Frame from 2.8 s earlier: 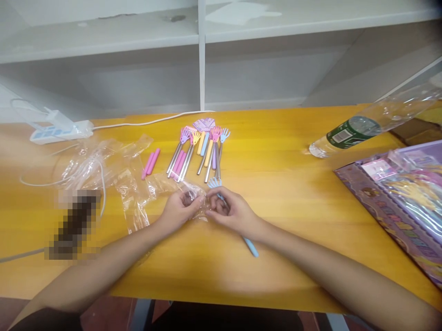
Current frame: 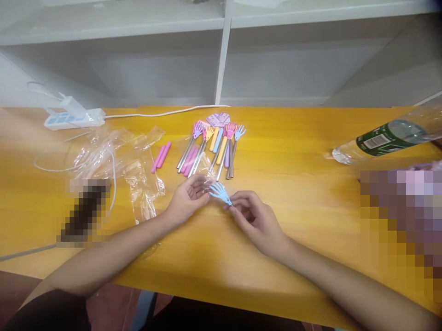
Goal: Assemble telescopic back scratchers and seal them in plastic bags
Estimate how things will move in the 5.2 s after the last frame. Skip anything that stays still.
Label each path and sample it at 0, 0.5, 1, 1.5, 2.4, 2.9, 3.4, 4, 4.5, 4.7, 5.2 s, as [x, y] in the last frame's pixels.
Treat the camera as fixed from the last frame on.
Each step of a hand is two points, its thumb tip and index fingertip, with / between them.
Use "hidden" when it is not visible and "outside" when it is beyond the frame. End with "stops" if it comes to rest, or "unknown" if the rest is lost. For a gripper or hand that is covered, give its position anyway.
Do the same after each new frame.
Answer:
blue back scratcher: [238, 211] [238, 212] [236, 207] [233, 205] [235, 195] [230, 205] [226, 207] [217, 198] [210, 197] [206, 193] [212, 194]
clear plastic bag: [196, 167] [194, 171] [190, 166] [186, 168] [193, 170] [194, 179] [192, 181] [193, 164] [176, 156] [190, 166] [204, 176]
left hand: [213, 194]/[208, 182] [220, 202]/[215, 186] [209, 188]/[206, 177] [210, 189]/[213, 194] [199, 182]/[207, 186] [213, 195]/[218, 203] [219, 213]/[224, 221] [213, 192]/[209, 195] [215, 212]/[216, 213] [214, 210]/[212, 211] [216, 224]/[214, 224]
right hand: [232, 208]/[231, 202] [228, 209]/[235, 205] [234, 206]/[234, 211] [232, 206]/[223, 206] [237, 199]/[232, 196] [232, 210]/[231, 209] [227, 214]/[235, 212] [231, 224]/[228, 219] [226, 229]/[227, 218] [234, 237]/[225, 229] [232, 239]/[224, 237]

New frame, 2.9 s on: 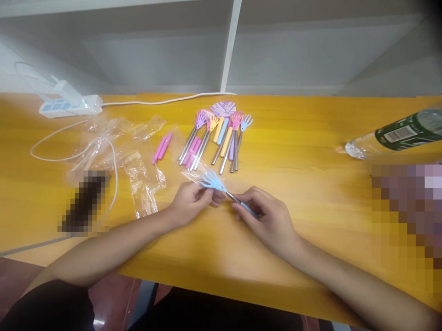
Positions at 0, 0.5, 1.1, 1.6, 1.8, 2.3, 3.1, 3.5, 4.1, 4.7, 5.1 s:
blue back scratcher: [233, 199] [230, 202] [220, 192] [213, 190] [209, 186] [215, 187] [213, 182] [213, 174] [214, 177] [214, 176] [211, 180]
clear plastic bag: [196, 171] [194, 173] [195, 156] [177, 147] [192, 157] [207, 169] [208, 175] [208, 171] [209, 176] stops
left hand: [217, 189]/[221, 196] [222, 207]/[227, 215] [216, 185]/[212, 189] [218, 206]/[218, 207] [217, 204]/[214, 204] [218, 218]/[216, 218] [221, 229]/[223, 230] [221, 222]/[213, 226] [227, 226]/[227, 235] [230, 222]/[229, 232] [220, 185]/[211, 202]
right hand: [235, 204]/[235, 204] [231, 208]/[238, 206] [234, 219]/[231, 213] [229, 224]/[230, 213] [237, 232]/[229, 224] [235, 234]/[228, 232] [230, 220]/[228, 219] [231, 231]/[231, 220] [227, 209]/[237, 209] [236, 206]/[224, 205] [236, 215]/[229, 214]

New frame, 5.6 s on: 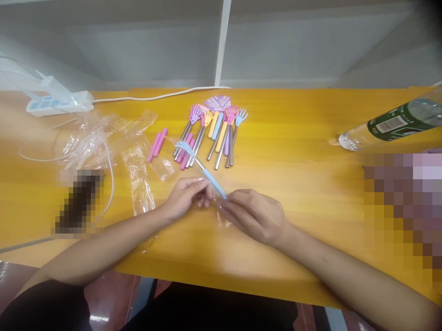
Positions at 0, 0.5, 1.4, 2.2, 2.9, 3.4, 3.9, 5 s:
blue back scratcher: [206, 172] [207, 173] [212, 177] [205, 172] [209, 182] [224, 178] [222, 176] [222, 173]
clear plastic bag: [203, 173] [204, 174] [208, 180] [202, 175] [209, 186] [222, 173] [218, 172] [220, 167]
left hand: [210, 179]/[209, 198] [209, 181]/[211, 198] [214, 188]/[220, 200] [212, 184]/[217, 194] [213, 191]/[202, 208] [223, 203]/[216, 186] [222, 200]/[219, 183] [222, 202]/[217, 203]
right hand: [226, 206]/[225, 204] [234, 205]/[232, 204] [233, 200]/[238, 195] [236, 192]/[237, 188] [237, 200]/[231, 193] [220, 217]/[229, 202] [222, 222]/[228, 200] [227, 204]/[230, 203]

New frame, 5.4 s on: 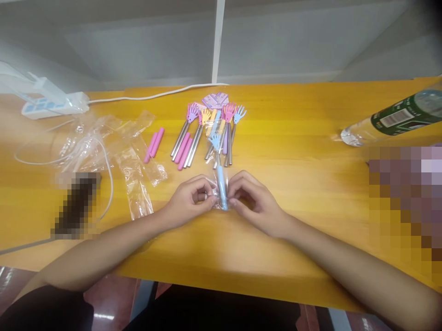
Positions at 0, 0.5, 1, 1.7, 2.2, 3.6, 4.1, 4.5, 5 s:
blue back scratcher: [220, 172] [220, 173] [225, 173] [222, 173] [235, 178] [224, 167] [366, 187] outside outside
clear plastic bag: [218, 167] [218, 167] [223, 165] [221, 159] [243, 158] [214, 163] [356, 182] outside outside
left hand: [218, 199]/[209, 202] [215, 202]/[210, 201] [220, 204]/[220, 193] [221, 203]/[199, 184] [226, 212]/[221, 204] [220, 213]/[225, 215] [220, 211]/[226, 209] [221, 212]/[227, 211] [219, 213]/[225, 217]
right hand: [229, 200]/[231, 201] [226, 201]/[229, 191] [224, 205]/[231, 195] [224, 210]/[232, 195] [227, 216]/[229, 223] [255, 199]/[260, 210] unknown

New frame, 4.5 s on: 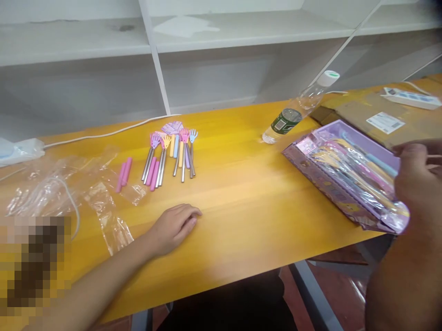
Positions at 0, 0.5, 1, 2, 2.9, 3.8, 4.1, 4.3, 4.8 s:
metal rod with yellow claw: hidden hidden [191, 162] [208, 147] [193, 143] [194, 198] [205, 189] [221, 171] [202, 156]
left hand: [196, 219]/[201, 217] [194, 220]/[201, 222] [193, 222]/[201, 226] [196, 223]/[200, 228] [195, 223]/[201, 228] [193, 211]/[182, 222] [197, 218]/[185, 225] [197, 219]/[192, 228] [197, 220]/[190, 231]

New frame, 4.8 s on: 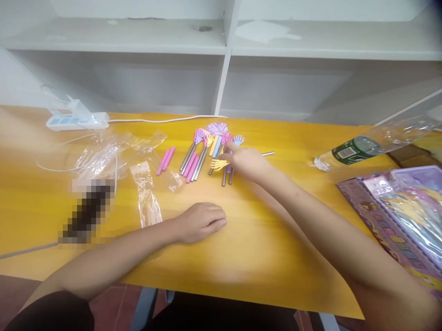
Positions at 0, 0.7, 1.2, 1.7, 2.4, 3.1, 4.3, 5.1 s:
metal rod with yellow claw: [243, 160] [250, 199] [263, 207] [281, 181] [267, 175] [265, 176] [269, 179] [259, 188]
yellow handle grip: [222, 154] [225, 193] [226, 194] [219, 186] [223, 190] [225, 192] [223, 196] [224, 198]
left hand: [228, 222]/[217, 229] [211, 188]/[218, 200] [221, 196]/[222, 195] [217, 191]/[218, 194] [217, 193]/[222, 196] [219, 196]/[222, 197] [218, 198]/[224, 194] [219, 200]/[227, 197]
right hand: [231, 160]/[221, 159] [235, 195]/[223, 191] [248, 206]/[230, 203] [302, 157]/[277, 178] [279, 163]/[266, 171] [278, 165]/[265, 173] [280, 171]/[266, 180] [263, 184]/[248, 190]

